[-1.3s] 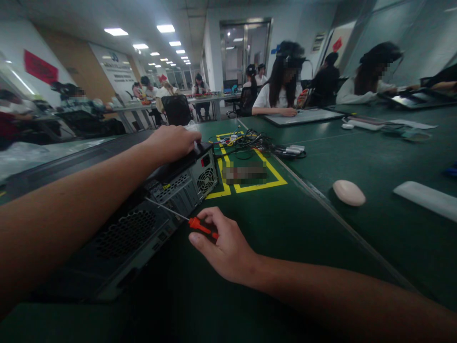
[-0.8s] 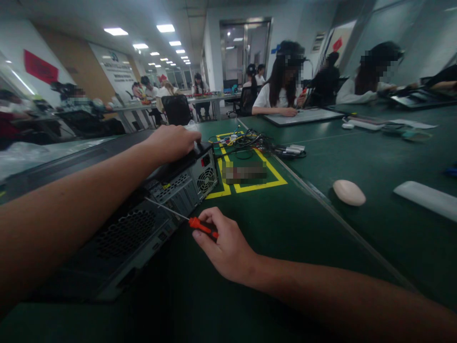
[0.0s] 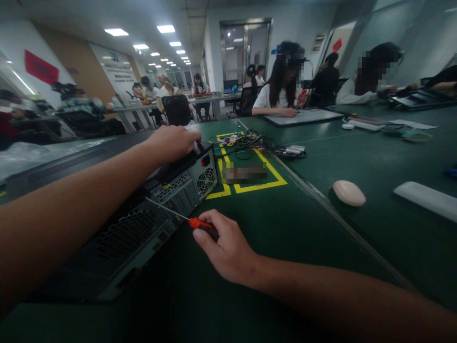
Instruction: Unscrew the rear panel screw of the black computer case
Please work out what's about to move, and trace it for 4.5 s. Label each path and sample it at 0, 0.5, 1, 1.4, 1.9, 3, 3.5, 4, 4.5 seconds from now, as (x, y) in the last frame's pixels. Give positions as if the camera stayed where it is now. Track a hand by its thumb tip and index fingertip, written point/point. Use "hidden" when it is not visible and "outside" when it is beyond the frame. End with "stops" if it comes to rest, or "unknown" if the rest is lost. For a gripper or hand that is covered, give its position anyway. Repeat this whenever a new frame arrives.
left hand: (193, 143)/(195, 141) (194, 144)/(196, 141) (193, 143)/(195, 140) (193, 143)/(196, 141) (193, 143)/(196, 141) (192, 144)/(195, 141) (194, 141)/(196, 142) (210, 154)/(212, 142) (207, 154)/(210, 142)

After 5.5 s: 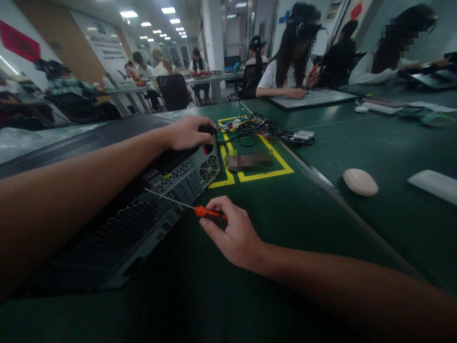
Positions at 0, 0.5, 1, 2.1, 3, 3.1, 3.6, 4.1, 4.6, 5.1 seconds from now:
left hand: (212, 140)/(216, 131) (213, 140)/(216, 133) (208, 141)/(212, 126) (207, 141)/(210, 131) (204, 148)/(209, 133) (206, 147)/(209, 132) (205, 143)/(209, 132) stops
right hand: (202, 220)/(205, 214) (201, 222)/(204, 217) (201, 218)/(199, 218) (199, 221)/(200, 216) (200, 224)/(202, 216) (200, 224)/(202, 216) (199, 225)/(202, 216) (200, 222)/(202, 216) (194, 227)/(200, 213) (199, 224)/(203, 217)

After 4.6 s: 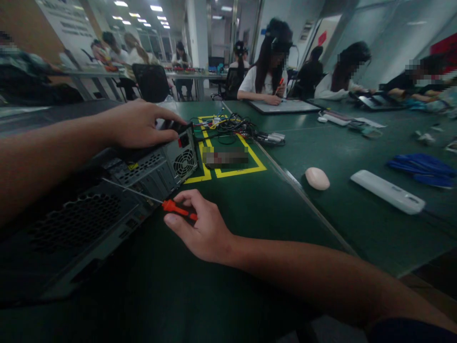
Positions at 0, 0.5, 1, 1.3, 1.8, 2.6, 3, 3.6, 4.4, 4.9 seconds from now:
right hand: (162, 219)/(170, 205) (169, 216)/(174, 209) (169, 214)/(173, 207) (170, 213)/(173, 208) (170, 210)/(171, 209) (170, 214)/(174, 208) (169, 215)/(174, 208) (169, 213)/(173, 208) (170, 208)/(168, 205) (170, 216)/(174, 206)

